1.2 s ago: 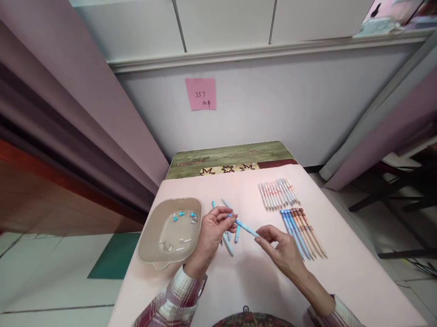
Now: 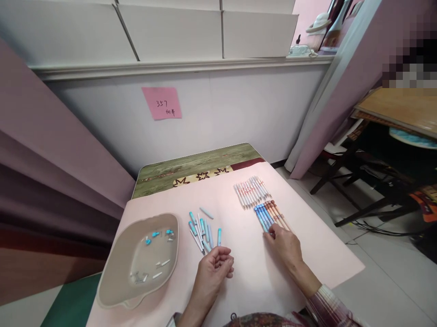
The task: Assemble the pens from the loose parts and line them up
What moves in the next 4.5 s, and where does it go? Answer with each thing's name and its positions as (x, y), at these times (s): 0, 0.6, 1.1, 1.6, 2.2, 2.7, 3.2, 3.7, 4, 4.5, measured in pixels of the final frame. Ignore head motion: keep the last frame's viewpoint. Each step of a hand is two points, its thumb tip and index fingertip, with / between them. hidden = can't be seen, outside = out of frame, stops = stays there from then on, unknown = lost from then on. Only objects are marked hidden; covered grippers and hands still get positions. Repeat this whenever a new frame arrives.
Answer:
assembled blue pen: (262, 222) (266, 231) stops
pale turquoise pen lower barrel: (209, 255) (209, 255) (209, 255) (209, 255) (212, 257) (211, 254) (218, 253) (215, 242) (215, 246) (215, 246)
pale blue pen lower barrel: (210, 236) (210, 236) (210, 236) (209, 236) (218, 231) (218, 227) (221, 225) (224, 221) (224, 221) (226, 218)
left hand: (233, 258)/(231, 255) (239, 270)/(237, 264) (225, 282)/(230, 273) (216, 281)/(223, 268) (219, 268)/(219, 259) (216, 270)/(221, 266) (221, 273)/(226, 263) (222, 262)/(224, 253) (223, 270)/(226, 263) (207, 271)/(212, 264)
right hand: (268, 233)/(271, 235) (258, 233)/(260, 236) (221, 245)/(222, 239) (213, 244)/(215, 233) (220, 238)/(223, 232) (224, 233)/(225, 236) (223, 228)/(225, 234) (226, 222)/(222, 226) (224, 222)/(224, 226) (225, 222)/(222, 220)

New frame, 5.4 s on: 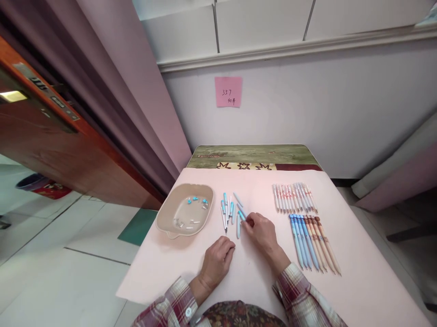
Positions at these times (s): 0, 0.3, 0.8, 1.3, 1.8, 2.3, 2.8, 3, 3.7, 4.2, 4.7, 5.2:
short bright blue pen upper barrel: (242, 216) (241, 213) (222, 229) (234, 228) (233, 232) (232, 227) (235, 228) (232, 231) (239, 214) stops
small white pen plunger: hidden hidden hidden hidden hidden hidden hidden hidden hidden hidden (198, 203) (228, 211)
left hand: (231, 249)/(236, 250) (233, 243)/(235, 242) (227, 237)/(228, 233) (233, 241)/(230, 235) (230, 239)/(224, 234) (230, 235)/(226, 232) (228, 235)/(226, 230) (226, 234)/(226, 229) (177, 203)/(177, 203) (189, 224)/(191, 223) (197, 209)/(198, 211) (229, 211)/(228, 210)
right hand: (245, 221)/(248, 224) (243, 220)/(244, 225) (231, 231)/(233, 236) (233, 228)/(233, 229) (231, 230)/(231, 225) (238, 224)/(234, 218) (231, 231)/(233, 228) (229, 234)/(231, 232) (243, 219)/(241, 215) (241, 221)/(240, 215) (240, 222)/(239, 218) (244, 220)/(240, 216)

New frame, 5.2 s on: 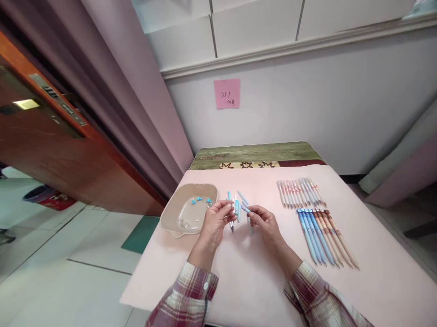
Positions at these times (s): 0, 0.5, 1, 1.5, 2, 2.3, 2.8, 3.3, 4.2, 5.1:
small white pen plunger: (232, 204) (236, 205) (241, 209) (240, 207) hidden hidden hidden hidden hidden hidden
left hand: (234, 204)/(232, 204) (239, 209)/(236, 200) (242, 210)/(248, 194) (242, 207)/(239, 208) (240, 206)/(238, 209) (240, 207)/(238, 210) (243, 210)/(242, 211) (240, 208)/(240, 206) (241, 212)/(237, 210) (237, 210)/(236, 211)
right hand: (249, 213)/(246, 211) (250, 214)/(246, 210) (247, 216)/(243, 214) (253, 209)/(247, 211) (249, 216)/(248, 223) (249, 217)/(249, 223) (243, 218)/(242, 214) (244, 217)/(244, 208) (245, 217)/(245, 215) (249, 214)/(246, 213)

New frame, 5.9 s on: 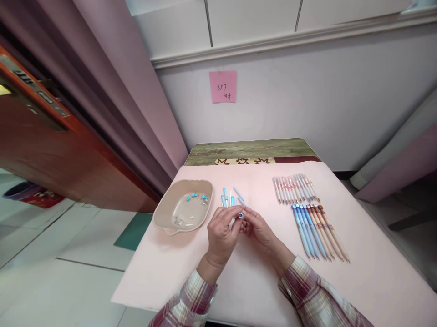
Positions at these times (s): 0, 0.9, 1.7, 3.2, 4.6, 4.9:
short bright blue pen upper barrel: (240, 215) (237, 208) (250, 205) (245, 225) (234, 217) (236, 215)
left hand: (241, 217)/(245, 210) (238, 213)/(232, 205) (234, 212)/(234, 208) (237, 215)/(236, 213) (231, 209)/(231, 209) (234, 211)/(235, 211)
right hand: (241, 212)/(235, 210) (241, 214)/(236, 214) (255, 202)/(254, 205) (242, 210)/(243, 218) (237, 216)/(236, 216) (239, 215)/(236, 214)

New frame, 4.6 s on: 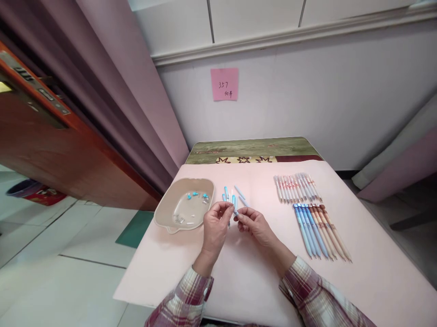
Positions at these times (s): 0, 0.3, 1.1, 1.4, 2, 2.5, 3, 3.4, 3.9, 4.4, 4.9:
left hand: (233, 208)/(233, 208) (236, 210)/(237, 210) (235, 211)/(235, 210) (239, 215)/(239, 210) (236, 211)/(234, 212) (233, 211)/(230, 215) (234, 212)/(230, 215) (237, 214)/(234, 214) (230, 207)/(228, 210) (232, 209)/(231, 209) (234, 214)/(237, 212)
right hand: (238, 215)/(237, 215) (241, 213)/(237, 213) (239, 217)/(236, 217) (240, 217)/(236, 217) (243, 210)/(238, 211) (240, 219)/(241, 224) (240, 218)/(239, 222) (237, 218)/(237, 218) (241, 214)/(245, 224) (239, 219)/(240, 223) (243, 216)/(244, 221)

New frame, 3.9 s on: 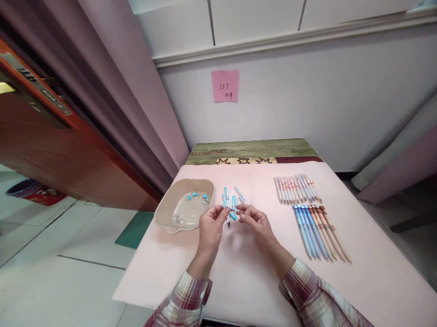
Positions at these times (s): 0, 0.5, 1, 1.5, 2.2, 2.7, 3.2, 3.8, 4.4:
short bright blue pen upper barrel: (234, 215) (234, 214) (236, 211) (237, 214) (237, 216) (254, 201) (255, 198) (240, 213) (239, 214)
left hand: (230, 208)/(228, 211) (232, 210)/(231, 210) (234, 215)/(237, 212) (235, 216)/(238, 215) (235, 212)/(235, 212) (229, 209)/(230, 208) (225, 216)/(228, 218) (233, 214)/(230, 210) (232, 213)/(229, 215)
right hand: (241, 215)/(245, 224) (239, 219)/(239, 224) (243, 217)/(243, 222) (242, 214)/(246, 216) (242, 214)/(240, 209) (255, 202)/(252, 202) (257, 200)/(253, 197) (242, 215)/(240, 210) (240, 218)/(243, 214)

